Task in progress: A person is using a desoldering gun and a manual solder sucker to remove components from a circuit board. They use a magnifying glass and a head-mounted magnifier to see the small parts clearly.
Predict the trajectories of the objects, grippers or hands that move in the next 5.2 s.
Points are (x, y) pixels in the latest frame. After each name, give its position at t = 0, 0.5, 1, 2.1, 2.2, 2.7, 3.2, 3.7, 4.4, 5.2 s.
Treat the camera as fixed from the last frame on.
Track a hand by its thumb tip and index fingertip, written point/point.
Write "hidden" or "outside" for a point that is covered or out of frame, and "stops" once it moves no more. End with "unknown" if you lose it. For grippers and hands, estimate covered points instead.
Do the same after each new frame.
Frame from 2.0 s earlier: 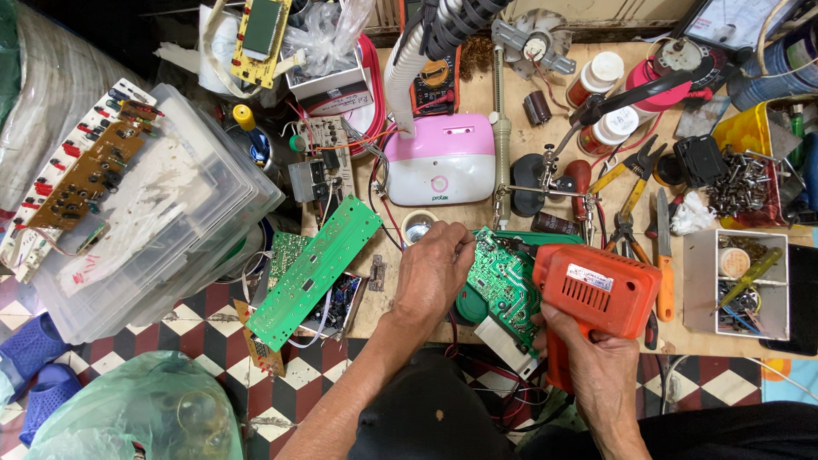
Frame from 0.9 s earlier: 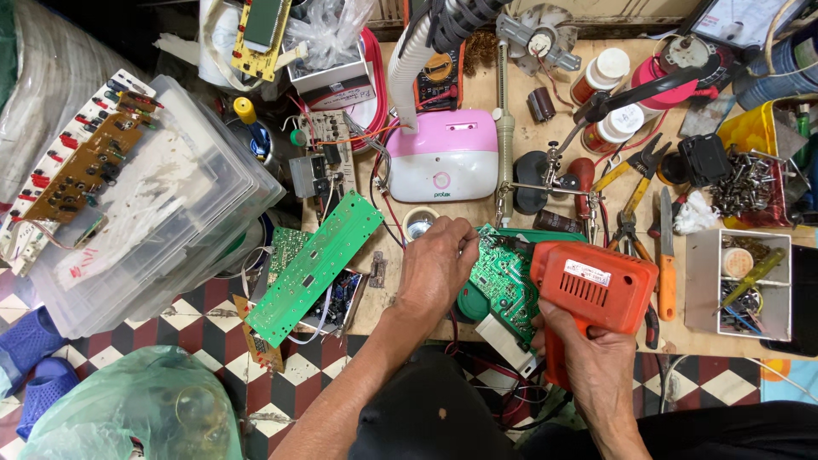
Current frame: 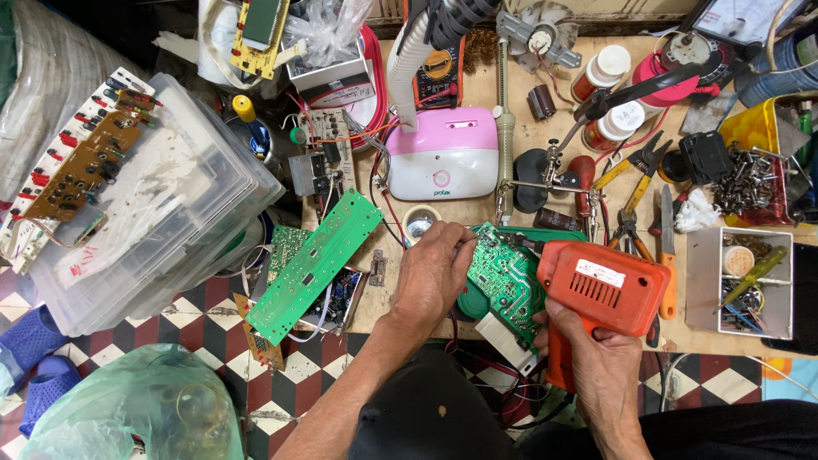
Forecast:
thin solder wire: (473, 231) (481, 234) (481, 233) (477, 232) (478, 232) (482, 233) (484, 234) (485, 234) (472, 231) (416, 221)
left hand: (473, 244)/(472, 243) (474, 241)/(474, 238) (472, 239)/(473, 238) (474, 241)/(475, 238) (475, 241)/(475, 238) (476, 241)/(475, 237) (475, 240)/(476, 237) (478, 239)/(477, 236) (469, 241)/(468, 241) (417, 234)/(418, 224)

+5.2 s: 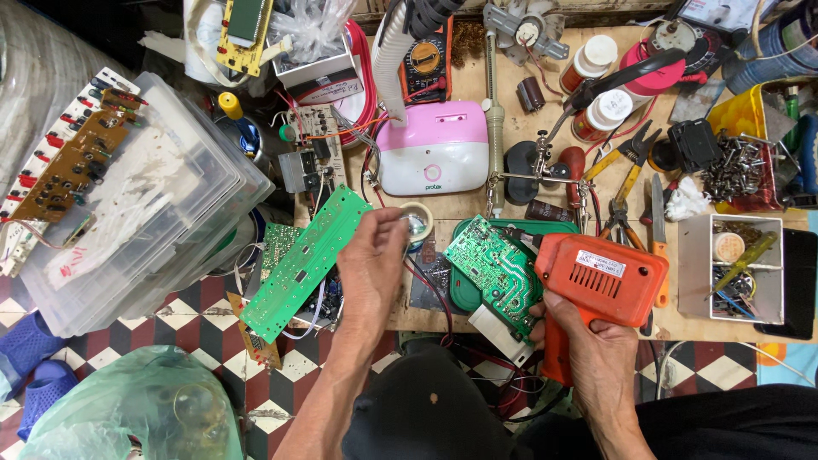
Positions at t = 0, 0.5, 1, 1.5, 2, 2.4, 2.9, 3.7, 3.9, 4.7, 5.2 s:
thin solder wire: (406, 215) (475, 229) (408, 216) (478, 229) stops
left hand: (408, 228)/(408, 218) (469, 239)/(468, 236) (393, 209)/(395, 208) (472, 236)/(472, 235) stops

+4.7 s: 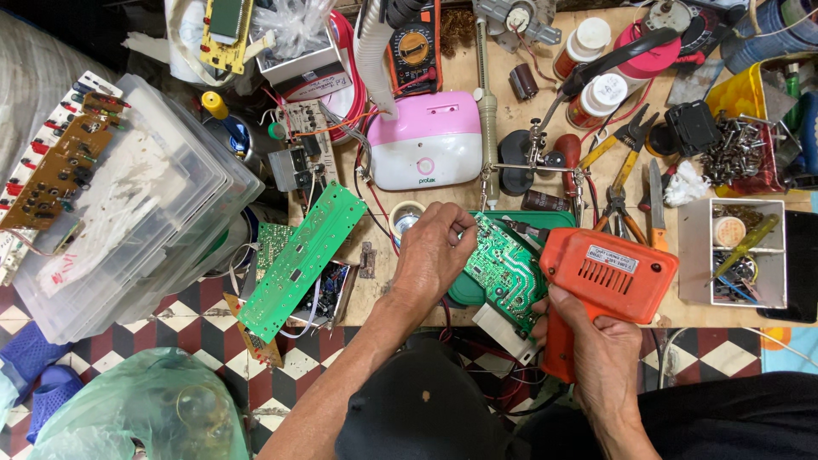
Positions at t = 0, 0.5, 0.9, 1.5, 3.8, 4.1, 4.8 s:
orange soldering gun: (607, 276) (598, 275) (617, 275) (780, 238) (808, 243) stops
cream-rimmed magnifying glass with blue handle: (406, 218) (406, 218) (406, 218) (406, 218) (219, 200) (394, 70) (417, 186)
black and gold headlamp: hidden hidden hidden hidden outside outside (621, 237)
left hand: (469, 233)/(469, 232) (468, 233)/(468, 232) (433, 222)/(434, 219) (365, 254)/(366, 253) (265, 281)/(268, 234) (396, 186)/(388, 196) (401, 237)/(410, 235)
right hand: (556, 288)/(546, 298) (551, 289)/(542, 301) (572, 295)/(555, 308) (754, 241)/(725, 236) outside outside (620, 261)/(642, 206)

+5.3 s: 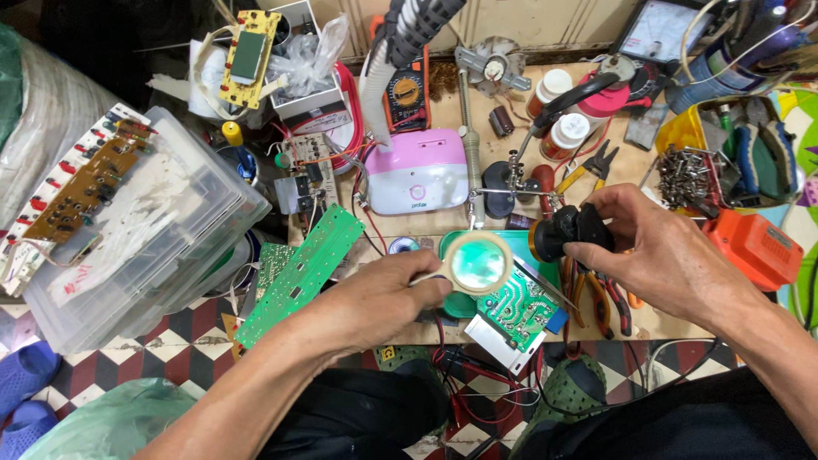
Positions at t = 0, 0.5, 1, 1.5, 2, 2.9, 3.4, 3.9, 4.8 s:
cream-rimmed magnifying glass with blue handle: (478, 263) (484, 272) (473, 262) (481, 257) (481, 259) (476, 257) (474, 255) (412, 195) (431, 163)
black and gold headlamp: (569, 233) (562, 231) (562, 229) (557, 228) (555, 225) (555, 224) (557, 225) (623, 189) (629, 146)
left hand: (448, 282)/(438, 301) (452, 289)/(451, 299) (448, 285)/(439, 279) (453, 279)/(449, 277) (452, 281)/(448, 278) (446, 280)/(448, 279) (445, 280)/(446, 279) (395, 221)/(385, 226) (412, 178)/(407, 166)
right hand: (572, 253)/(590, 210) (568, 251)/(583, 211) (564, 240)/(576, 205) (563, 238)/(570, 201) (562, 236)/(570, 201) (563, 235)/(567, 201) (562, 237)/(566, 204) (619, 200)/(641, 163) (628, 155)/(638, 127)

